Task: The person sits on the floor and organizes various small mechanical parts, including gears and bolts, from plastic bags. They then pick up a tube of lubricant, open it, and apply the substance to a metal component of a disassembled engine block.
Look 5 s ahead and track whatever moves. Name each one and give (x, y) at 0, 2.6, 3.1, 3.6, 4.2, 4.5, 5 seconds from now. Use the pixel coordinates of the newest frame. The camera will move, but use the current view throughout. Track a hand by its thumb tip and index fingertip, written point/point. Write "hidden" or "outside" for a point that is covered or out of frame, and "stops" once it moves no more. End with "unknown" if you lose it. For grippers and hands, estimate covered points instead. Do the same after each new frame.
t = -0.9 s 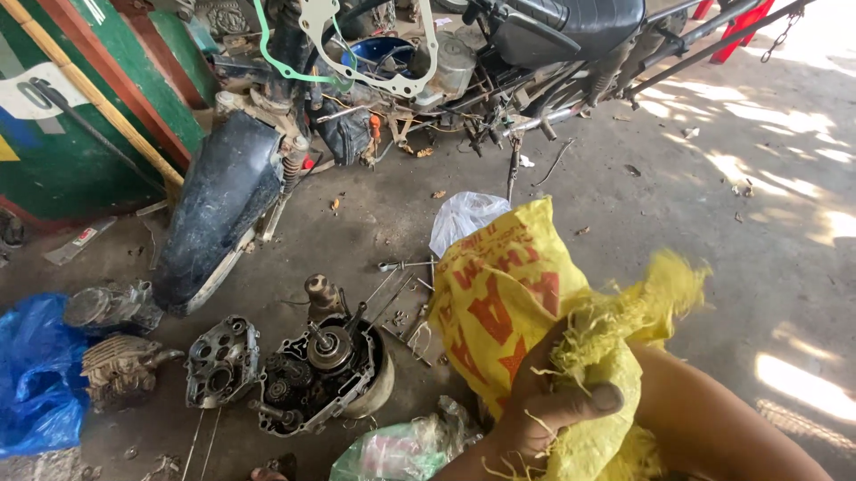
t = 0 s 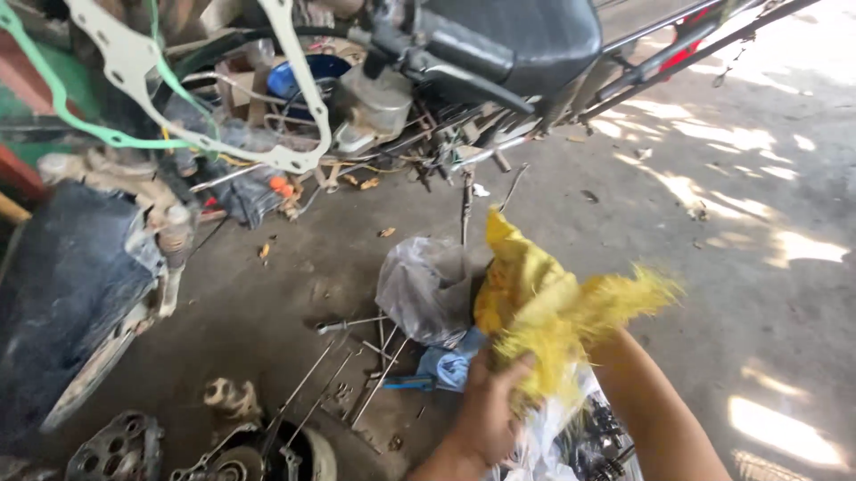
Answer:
yellow woven sack with red print: (542, 305) (556, 239) stops
clear plastic bag with round clutch parts: hidden (512, 438) (520, 462) (513, 458) (511, 464) (459, 460) (417, 456)
right hand: (528, 282)/(524, 275) outside/(508, 472) outside (491, 435)/(505, 378) (517, 419)/(527, 427) (466, 410)/(487, 419) (428, 434)/(439, 426)

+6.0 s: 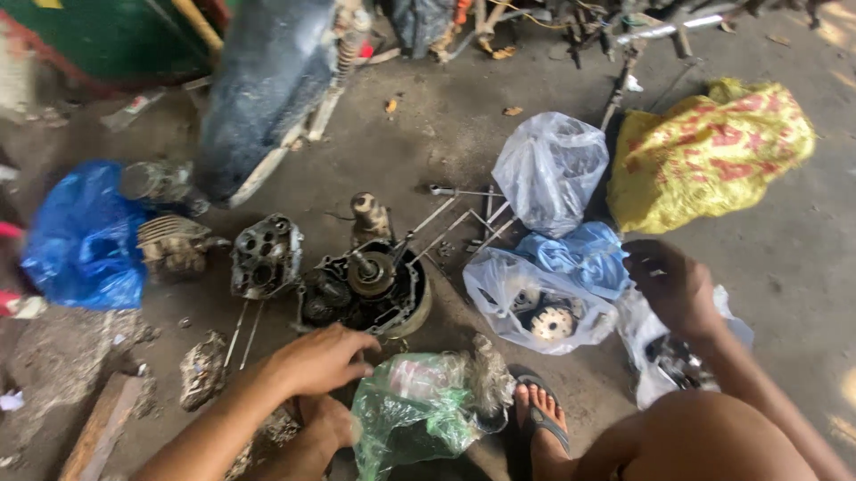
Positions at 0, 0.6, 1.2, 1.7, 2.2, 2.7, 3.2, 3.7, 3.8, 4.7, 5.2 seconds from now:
open engine crankcase with gears: (364, 291) (382, 290) (383, 296) (380, 294) (377, 291) (374, 292) (372, 292) (365, 289) (364, 288) (362, 288) (353, 294)
left hand: (367, 375)/(371, 348) (309, 288)/(308, 278) (338, 280)/(332, 277) (339, 294)/(343, 276) (350, 290)/(342, 276) (345, 290)/(343, 276) (344, 294)/(344, 274) (306, 269)/(310, 261) (308, 274)/(303, 266) (311, 298)/(300, 300) (284, 358)/(274, 338)
right hand: (627, 269)/(625, 253) (409, 258)/(404, 243) (366, 258)/(357, 242) (368, 250)/(362, 244) (366, 251)/(364, 241) (363, 252)/(365, 243) (364, 251)/(363, 240) (367, 248)/(364, 241) (369, 247)/(364, 240) (384, 258)/(370, 237) (480, 230)/(483, 218)

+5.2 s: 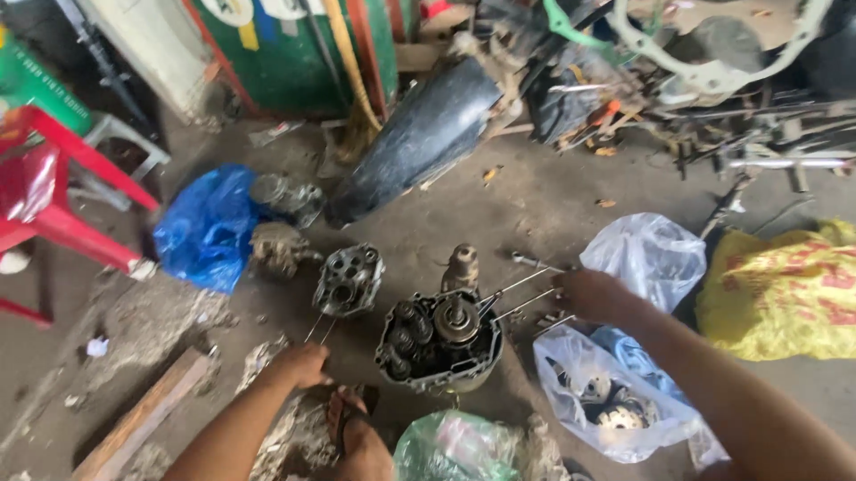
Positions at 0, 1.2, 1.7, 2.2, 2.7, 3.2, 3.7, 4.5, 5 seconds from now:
dirty beige rag: (538, 450) (540, 451) (575, 432) (571, 427) (626, 480) stops
white and blue squeeze tube with nozzle: hidden hidden (539, 466) (538, 468) (552, 419) (547, 346) (536, 343) (527, 309) (524, 314)
left hand: (331, 383)/(325, 361) outside/(422, 468) (395, 469)/(411, 449) outside (543, 460)/(548, 450) (532, 427)/(547, 410) (521, 391)/(518, 394) (521, 347)/(510, 362) (520, 345)/(520, 358)
right hand: (557, 306)/(561, 295) (537, 477)/(525, 450) (606, 441)/(608, 443) (558, 476)/(555, 451) (618, 451)/(616, 437) (541, 359)/(558, 358) (537, 348)/(536, 347) (534, 341)/(528, 351) (527, 348)/(514, 354)

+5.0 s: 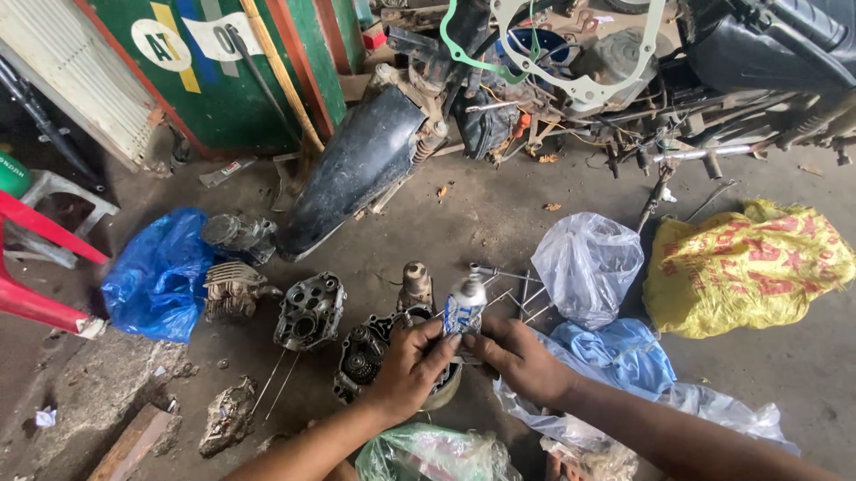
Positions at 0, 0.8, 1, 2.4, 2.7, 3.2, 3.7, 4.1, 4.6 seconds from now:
white and blue squeeze tube with nozzle: (464, 310) (465, 299) (464, 294) (458, 297) (461, 298) (462, 306) (464, 322) (466, 329) (462, 341)
left hand: (457, 338)/(461, 351) (457, 331)/(462, 338) (453, 321)/(461, 334) (453, 326)/(455, 333) (453, 329)/(457, 340) (452, 338)/(459, 349) (455, 348)/(445, 373) (458, 352)/(447, 376) (451, 356)/(446, 377)
right hand: (469, 341)/(461, 349) (470, 324)/(466, 342) (472, 313)/(468, 337) (465, 329)/(460, 338) (466, 327)/(456, 335) (465, 332)/(461, 342) (469, 342)/(456, 352) (471, 345)/(455, 349) (468, 354)/(456, 360)

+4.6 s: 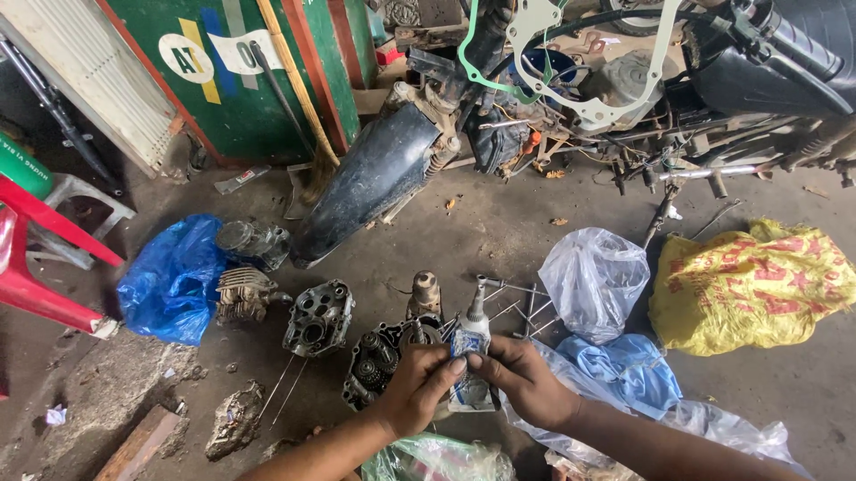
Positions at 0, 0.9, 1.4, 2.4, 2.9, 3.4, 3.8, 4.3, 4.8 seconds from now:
white and blue squeeze tube with nozzle: (471, 347) (472, 336) (483, 320) (474, 327) (480, 329) (465, 334) (463, 337) (471, 337) (484, 325)
left hand: (461, 361)/(454, 382) (462, 354)/(466, 364) (459, 346)/(465, 363) (463, 350)/(462, 359) (465, 352)/(466, 353) (458, 357)/(466, 363) (456, 362)/(464, 368) (460, 362)/(453, 379) (459, 352)/(458, 340)
right hand: (477, 361)/(465, 366) (477, 355)/(475, 354) (478, 343)/(478, 347) (478, 354)/(473, 361) (481, 350)/(472, 351) (474, 358)/(468, 366) (474, 363)/(468, 377) (475, 361)/(472, 373) (483, 337)/(486, 356)

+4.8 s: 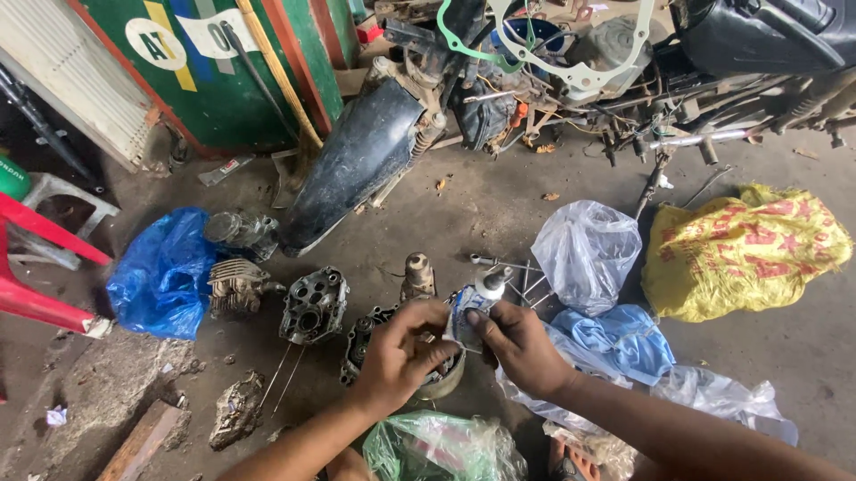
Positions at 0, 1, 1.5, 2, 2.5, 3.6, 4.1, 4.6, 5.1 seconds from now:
white and blue squeeze tube with nozzle: (473, 309) (459, 314) (451, 325) (464, 346) (446, 337) (447, 342) (457, 322) (474, 344) (466, 349)
left hand: (448, 338)/(447, 325) (453, 340)/(446, 339) (446, 341)/(447, 326) (451, 351)/(446, 354) (444, 339)/(449, 336) (443, 347)/(449, 345) (451, 358)/(453, 340) (456, 359)/(455, 336) (456, 371)/(452, 353)
right hand: (473, 321)/(477, 340) (470, 333)/(463, 333) (469, 339)/(469, 346) (482, 350)/(465, 322) (465, 351)/(468, 343) (468, 353)/(465, 345) (467, 340)/(458, 332) (473, 345)/(465, 344) (468, 345)/(465, 345)

